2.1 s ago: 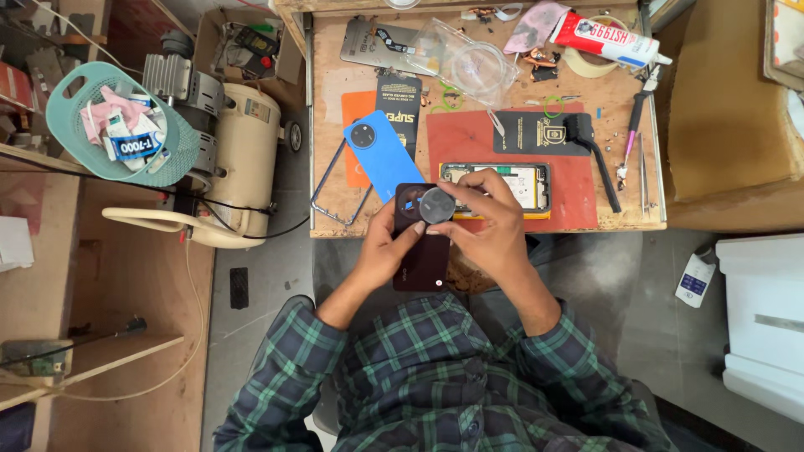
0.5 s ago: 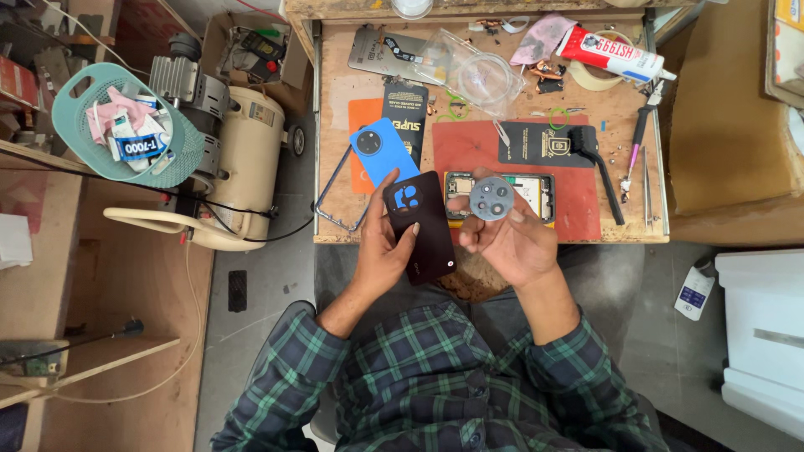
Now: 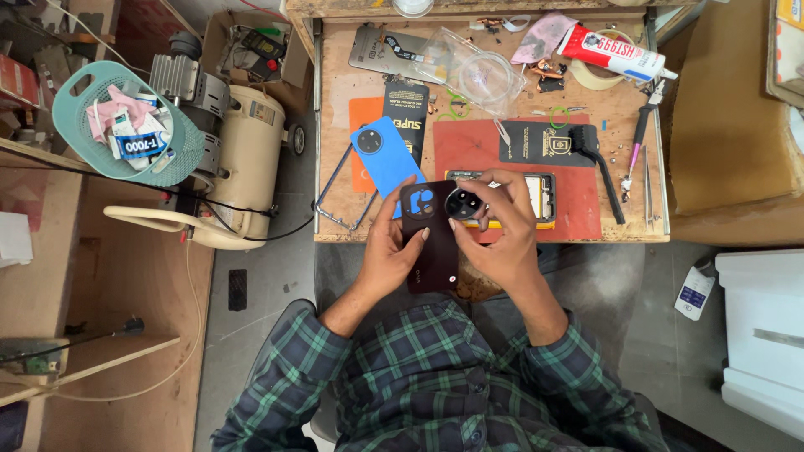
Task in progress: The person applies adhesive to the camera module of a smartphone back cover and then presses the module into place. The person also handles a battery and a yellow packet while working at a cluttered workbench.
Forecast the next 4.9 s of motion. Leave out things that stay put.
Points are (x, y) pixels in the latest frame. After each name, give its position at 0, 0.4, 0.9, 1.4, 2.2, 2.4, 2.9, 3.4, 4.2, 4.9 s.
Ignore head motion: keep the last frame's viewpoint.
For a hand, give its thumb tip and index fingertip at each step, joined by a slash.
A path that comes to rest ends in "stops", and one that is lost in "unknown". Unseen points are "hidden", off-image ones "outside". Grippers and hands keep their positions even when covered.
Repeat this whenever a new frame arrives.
dark maroon phone back cover: (431, 236) (430, 240) (425, 254) (428, 255) (437, 255) (437, 255) (435, 253) (437, 248) (443, 240) (442, 241)
round black camera module: (462, 203) (453, 209) (439, 214) (436, 213) (444, 219) (445, 219) (441, 218) (443, 215) (441, 220) (441, 224)
left hand: (427, 234)/(411, 178) (428, 234)/(412, 179) (429, 226)/(421, 229) (431, 226)/(423, 227) (432, 233)/(433, 200) (434, 230)/(435, 199) (433, 230)/(433, 202) (434, 225)/(433, 200) (432, 230)/(431, 216) (431, 230)/(428, 224)
right hand: (455, 219)/(461, 182) (446, 231)/(452, 188) (452, 228)/(441, 187) (441, 232)/(448, 193) (447, 242)/(448, 205) (448, 243)/(450, 206) (447, 239)/(445, 204) (447, 235)/(447, 200) (457, 218)/(461, 205) (453, 220)/(454, 208)

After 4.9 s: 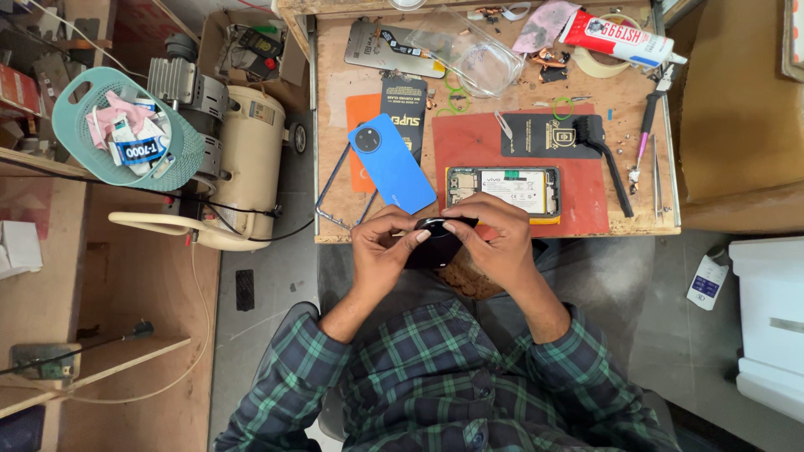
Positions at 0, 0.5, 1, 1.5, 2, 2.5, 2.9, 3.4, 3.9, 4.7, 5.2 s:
dark maroon phone back cover: (436, 244) (438, 250) (425, 255) (435, 237) (438, 240) (437, 239) (428, 230) (422, 231) (400, 211) (413, 212) (425, 213)
round black camera module: (435, 226) (435, 229) (415, 225) (426, 203) (436, 202) (437, 195) (466, 177) (421, 209) (396, 183) (408, 184) (423, 188)
left hand: (426, 232)/(422, 227) (424, 234)/(422, 228) (405, 221)/(401, 220) (426, 230)/(429, 215) (429, 239)/(434, 214) (426, 234)/(431, 208) (414, 225)/(404, 179) (415, 217)/(417, 216) (393, 196)/(388, 202) (403, 199)/(403, 199) (418, 201)/(418, 203)
right hand: (447, 223)/(447, 210) (447, 223)/(448, 215) (436, 229)/(433, 210) (440, 221)/(451, 175) (435, 223)/(446, 185) (446, 210)/(449, 190) (486, 181)/(482, 172) (440, 207)/(437, 198) outside outside (464, 169)/(458, 152)

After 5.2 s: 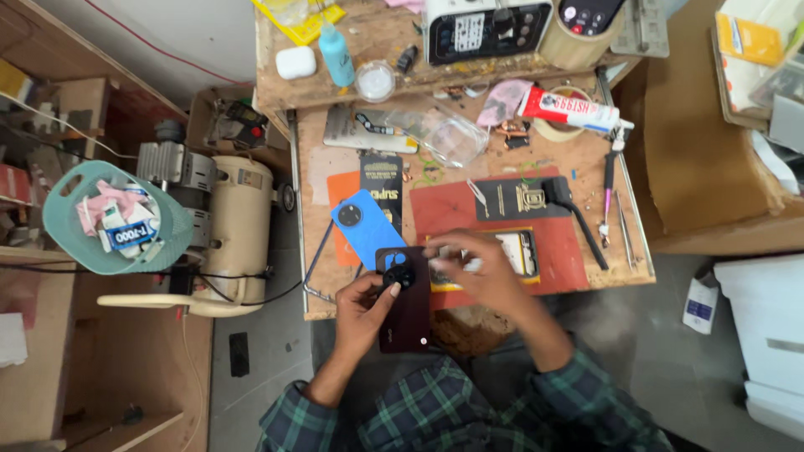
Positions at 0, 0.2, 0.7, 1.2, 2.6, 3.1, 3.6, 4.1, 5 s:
dark maroon phone back cover: (403, 300) (401, 307) (397, 300) (399, 304) (384, 286) stops
round black camera module: (400, 276) (399, 284) (392, 274) (394, 280) (482, 263) stops
red and white adhesive tube: (569, 110) (569, 110) (568, 114) (525, 211) (507, 214) (468, 249) (462, 283) (465, 279) (525, 246)
small white nozzle cap: (626, 124) (626, 124) (564, 205) (506, 283) hidden (418, 309) (391, 308) (366, 294) (322, 269)
left hand: (396, 288)/(396, 290) (395, 295)/(392, 297) (389, 284)/(388, 288) (392, 290)/(392, 290) (378, 290)/(368, 260) (417, 322)/(411, 297) (388, 297)/(392, 324) (390, 298)/(393, 317) (387, 288)/(353, 290)
right hand: (435, 263)/(428, 246) (429, 271)/(425, 248) (563, 130)/(571, 99) (490, 251)/(491, 230) (489, 250)/(496, 236) (450, 279)/(434, 262) (439, 312)/(443, 275) (439, 308)/(433, 274) (511, 272)/(504, 230)

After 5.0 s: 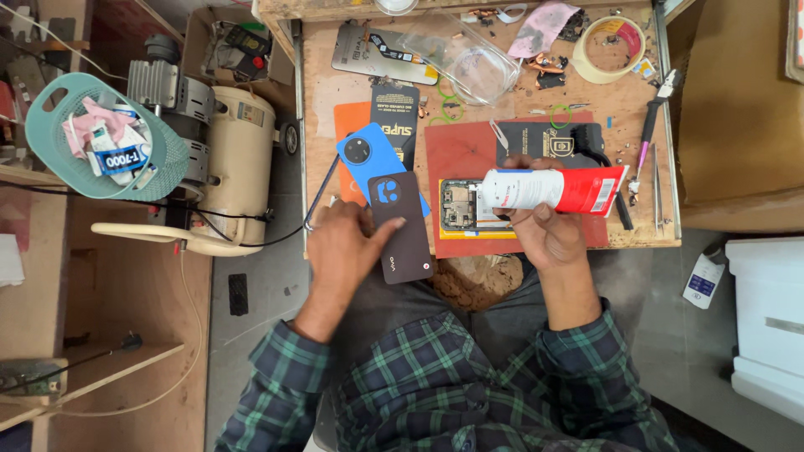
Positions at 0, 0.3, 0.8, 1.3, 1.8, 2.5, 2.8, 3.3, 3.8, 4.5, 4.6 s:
dark maroon phone back cover: (400, 227) (403, 229) (400, 239) (411, 274) (406, 266) (412, 261) stops
red and white adhesive tube: (553, 190) (549, 189) (567, 183) (538, 280) (491, 306) (476, 316) (473, 314) stops
left hand: (399, 224)/(363, 224) (411, 235)/(372, 225) (403, 234)/(405, 232) (423, 276)/(420, 222) (430, 267)/(432, 226) (442, 271)/(436, 224) stops
right hand: (540, 209)/(536, 164) (537, 211)/(528, 163) (604, 197)/(552, 171) (513, 310)/(510, 246) (446, 323)/(459, 254) (433, 319)/(450, 262) (431, 313)/(448, 260) stops

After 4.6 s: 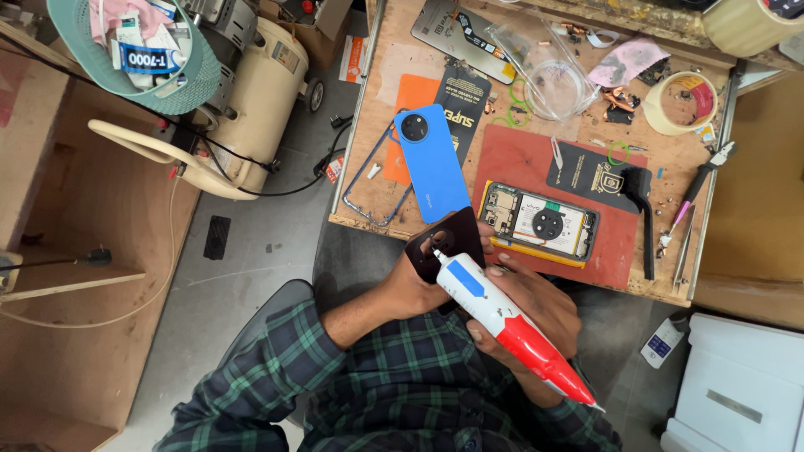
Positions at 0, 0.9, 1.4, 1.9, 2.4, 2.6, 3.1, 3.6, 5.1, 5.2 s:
red and white adhesive tube: (510, 328) (522, 320) (525, 319) (529, 319) (532, 323) (533, 325) (529, 328) (529, 329) (519, 334) (516, 337)
left hand: (475, 280)/(487, 228) (469, 280)/(485, 227) (466, 280)/(483, 230) (469, 282)/(484, 228) (472, 287)/(486, 231) (473, 288)/(490, 237) (474, 291)/(495, 241) (477, 290)/(496, 239) (483, 289)/(499, 245) (483, 290)/(499, 245)
right hand: (469, 315)/(498, 268) (477, 309)/(505, 263) (484, 308)/(511, 260) (485, 311)/(515, 260) (485, 312)/(517, 262) (486, 311)/(520, 264) (485, 311)/(515, 265) (484, 314)/(513, 266) (469, 320)/(503, 273) (469, 324)/(500, 275)

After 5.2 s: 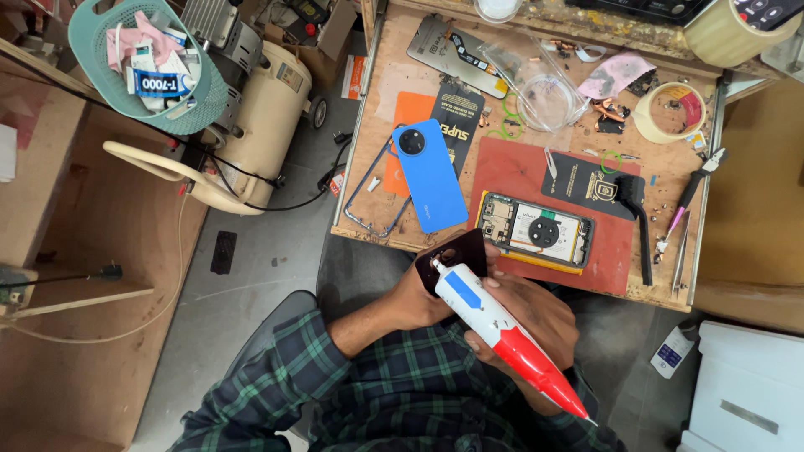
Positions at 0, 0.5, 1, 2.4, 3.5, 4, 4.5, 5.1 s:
red and white adhesive tube: (509, 340) (508, 337) (502, 342) (499, 343) stops
left hand: (479, 297)/(493, 253) (480, 297)/(492, 251) (478, 303)/(490, 251) (476, 300)/(486, 244) (476, 298)/(486, 244) (477, 297)/(486, 242) stops
right hand: (463, 329)/(493, 282) (462, 328)/(490, 281) (457, 334)/(486, 287) (454, 332)/(482, 285) stops

